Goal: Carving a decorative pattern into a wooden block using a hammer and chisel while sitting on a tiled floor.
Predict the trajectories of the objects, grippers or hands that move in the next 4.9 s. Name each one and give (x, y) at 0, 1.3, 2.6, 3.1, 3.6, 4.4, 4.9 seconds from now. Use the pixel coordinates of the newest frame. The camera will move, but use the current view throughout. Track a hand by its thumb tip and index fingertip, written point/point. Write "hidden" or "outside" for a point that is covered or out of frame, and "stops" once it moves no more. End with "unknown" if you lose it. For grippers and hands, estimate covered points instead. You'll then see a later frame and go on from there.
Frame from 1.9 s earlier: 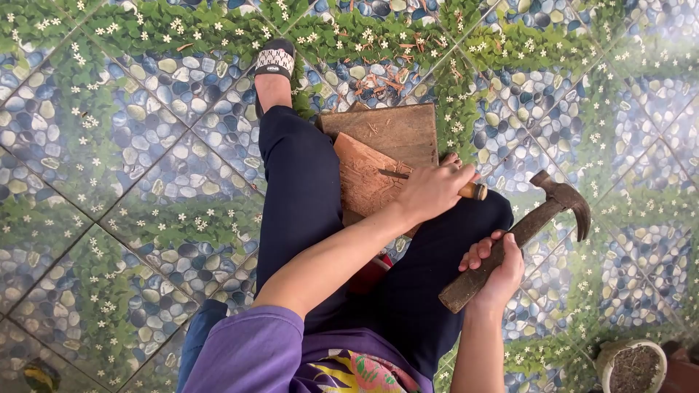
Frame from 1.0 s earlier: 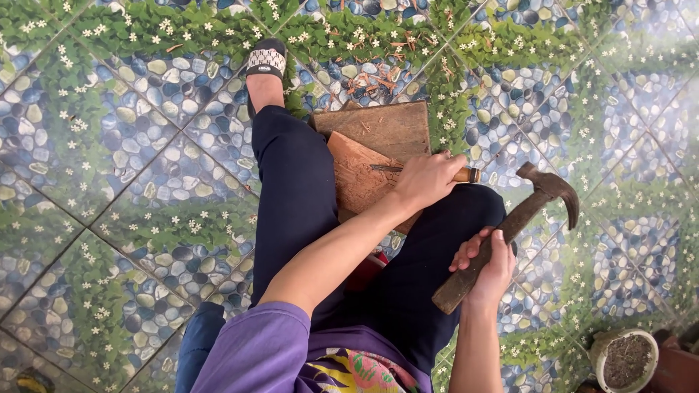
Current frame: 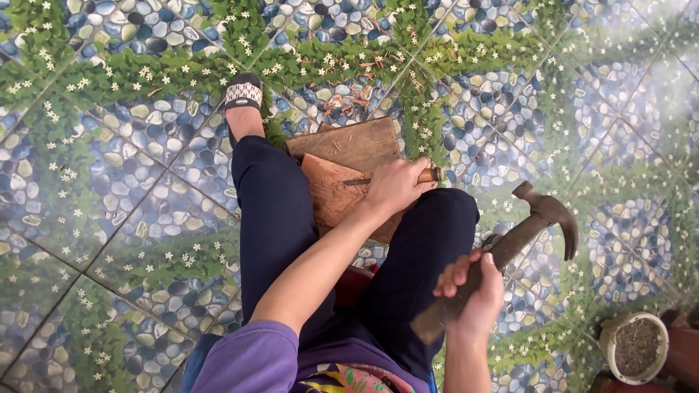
claw hammer with wooden handle: (509, 247) (475, 224) stops
chisel with orange wooden handle: (393, 179) (387, 199) (393, 195) (388, 193) (393, 193) (384, 199) (381, 201)
left hand: (437, 187)/(425, 173) (410, 214)/(414, 204) (427, 206)/(421, 197) (426, 199)/(417, 197) (430, 195)/(420, 196) (413, 217)/(415, 212) (408, 217)/(410, 215)
right hand: (485, 256)/(472, 262) (468, 226)/(453, 231) (476, 228)/(460, 231) stops

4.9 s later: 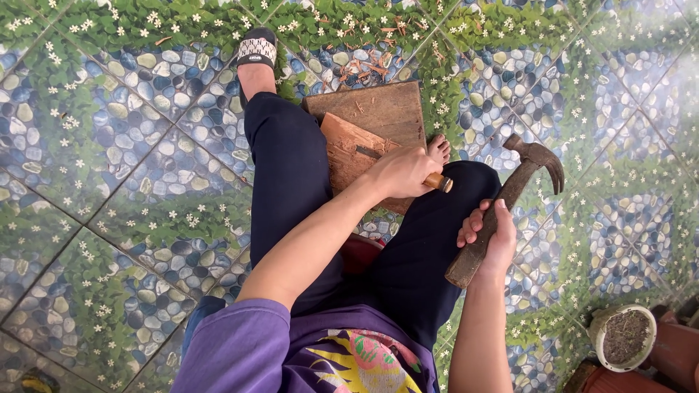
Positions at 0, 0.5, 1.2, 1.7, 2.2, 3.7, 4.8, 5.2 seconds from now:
claw hammer with wooden handle: (506, 198) (508, 201) (510, 199) (509, 202) (509, 204) outside (582, 197) (517, 191)
chisel with orange wooden handle: (404, 167) (384, 155) (398, 157) (321, 126) (323, 130) (335, 129) (353, 143) (357, 145)
carved reddish wooden block: (365, 159) (365, 159) (365, 159) (376, 170) (377, 172) (381, 172) (380, 167) (378, 166)
left hand: (431, 185)/(432, 184) (414, 176)/(413, 171) (422, 181)/(439, 174) (359, 155)/(355, 136) (355, 156)/(349, 141) (358, 143)/(364, 140) (376, 198)/(393, 145) (382, 193)/(400, 140)
right hand: (501, 203)/(485, 205) (503, 205)/(486, 208) (506, 205)/(489, 207) (504, 204)/(486, 207) (504, 206)/(486, 209) outside/(569, 348) (551, 229)/(525, 208) (512, 184)/(494, 193)

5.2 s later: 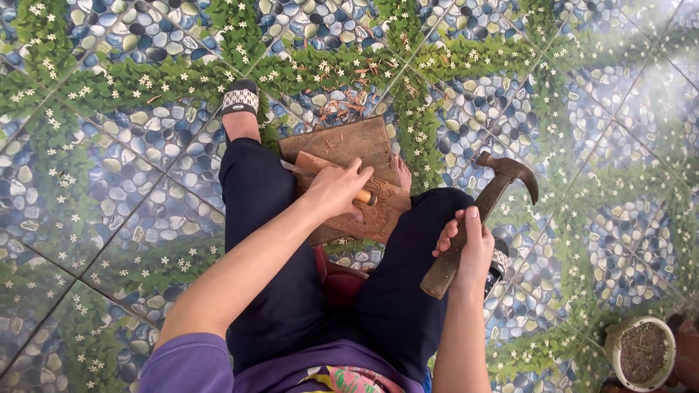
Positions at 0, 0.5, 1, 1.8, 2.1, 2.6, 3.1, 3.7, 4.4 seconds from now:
chisel with orange wooden handle: (329, 181) (380, 198) (385, 211) (398, 213) (391, 204) (380, 197) (364, 181) (371, 193) (370, 189)
left hand: (357, 224)/(369, 173) (401, 206)/(410, 199) (411, 200)/(398, 218) (429, 215)/(414, 218) (415, 214)/(412, 206) (404, 208)/(402, 203) (402, 182)/(393, 180) (401, 194)/(387, 198) (400, 196)/(394, 192)

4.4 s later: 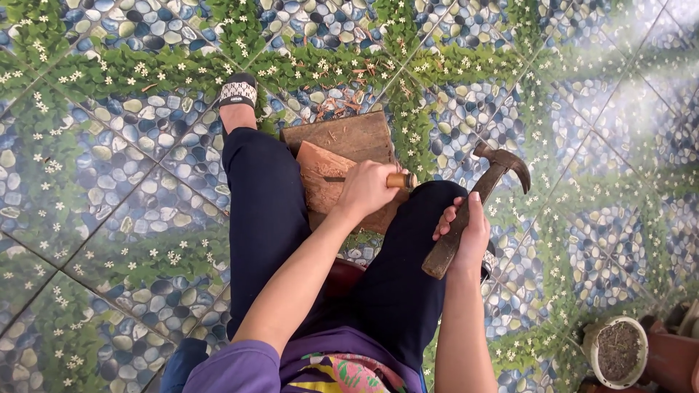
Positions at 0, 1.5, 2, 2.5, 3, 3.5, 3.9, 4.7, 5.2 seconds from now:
claw hammer with wooden handle: (475, 199) (475, 202) (476, 201) (476, 202) (477, 202) (475, 201) (476, 200) (471, 200) (492, 235)
chisel with orange wooden handle: (370, 180) (376, 188) (376, 189) (387, 194) (393, 200) (378, 192) (383, 194) (378, 187) (377, 181)
left hand: (400, 187)/(393, 184) (404, 194)/(397, 194) (402, 196)/(398, 195) (432, 214)/(405, 199) (436, 220)/(407, 203) (421, 191)/(405, 197) (418, 198)/(409, 197) (406, 197)/(403, 193) (410, 186)/(398, 185)
right hand: (475, 194)/(455, 203) (474, 195)/(456, 203) (476, 196)/(456, 203) (476, 196)/(457, 203) (478, 196)/(458, 204) (477, 195)/(456, 203) (481, 195)/(459, 201) (474, 196)/(455, 203) (482, 242)/(469, 243)

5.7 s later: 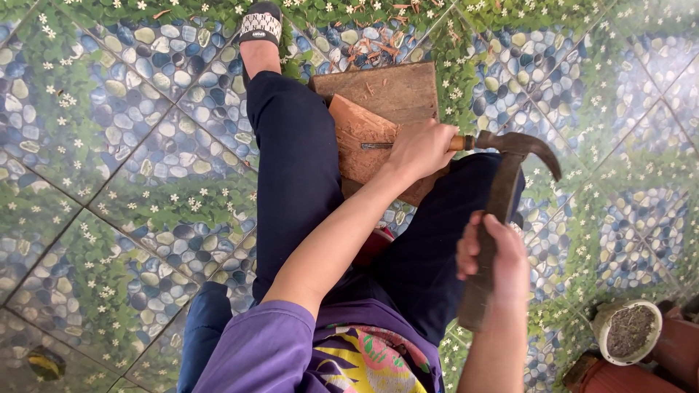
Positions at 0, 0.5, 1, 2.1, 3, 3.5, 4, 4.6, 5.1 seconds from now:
claw hammer with wooden handle: (499, 207) (499, 202) (601, 220) (546, 213) (517, 192) (515, 188) (518, 188) (519, 185) (519, 182)
chisel with orange wooden handle: (416, 144) (417, 144) (419, 143) (415, 141) (410, 141) (407, 142) (406, 166) (392, 221) (403, 179)
left hand: (448, 151)/(445, 153) (449, 154)/(441, 150) (447, 148)/(440, 149) (446, 152)/(437, 148) (471, 144)/(444, 120) (440, 144)/(442, 118) (444, 173)/(427, 174) (403, 235)/(399, 228) (432, 207)/(420, 200)
right hand: (487, 218)/(471, 223) (491, 218)/(478, 221) (584, 238)/(567, 233) (521, 224)/(513, 222) (516, 192)/(491, 194) (516, 190)/(490, 192) (523, 192)/(495, 192) stops

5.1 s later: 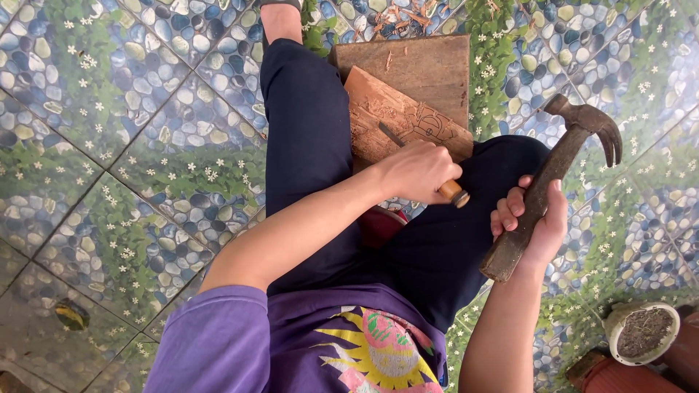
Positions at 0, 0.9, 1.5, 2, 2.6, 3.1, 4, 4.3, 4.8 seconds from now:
claw hammer with wooden handle: (550, 174) (502, 260) (501, 260) (605, 324) (583, 290) (493, 264) (508, 248) (527, 277) (559, 231)
chisel with orange wooden handle: (423, 163) (431, 152) (429, 150) (431, 146) (431, 144) (430, 144) (428, 142) stops
left hand: (451, 195)/(439, 186) (442, 163)/(440, 173) (438, 160)/(437, 170) (441, 156)/(439, 165) (451, 158)/(440, 163) (449, 157)/(440, 163) (443, 152)/(436, 161) (437, 151)/(436, 157) (447, 139)/(463, 128)
right hand: (559, 185)/(525, 181) (470, 270)/(461, 271) (477, 277)/(463, 277) (572, 318)/(554, 308) (554, 304)/(534, 296) (462, 265)/(453, 275) (486, 272)/(465, 269) (467, 286)/(445, 278) (553, 239)/(520, 239)

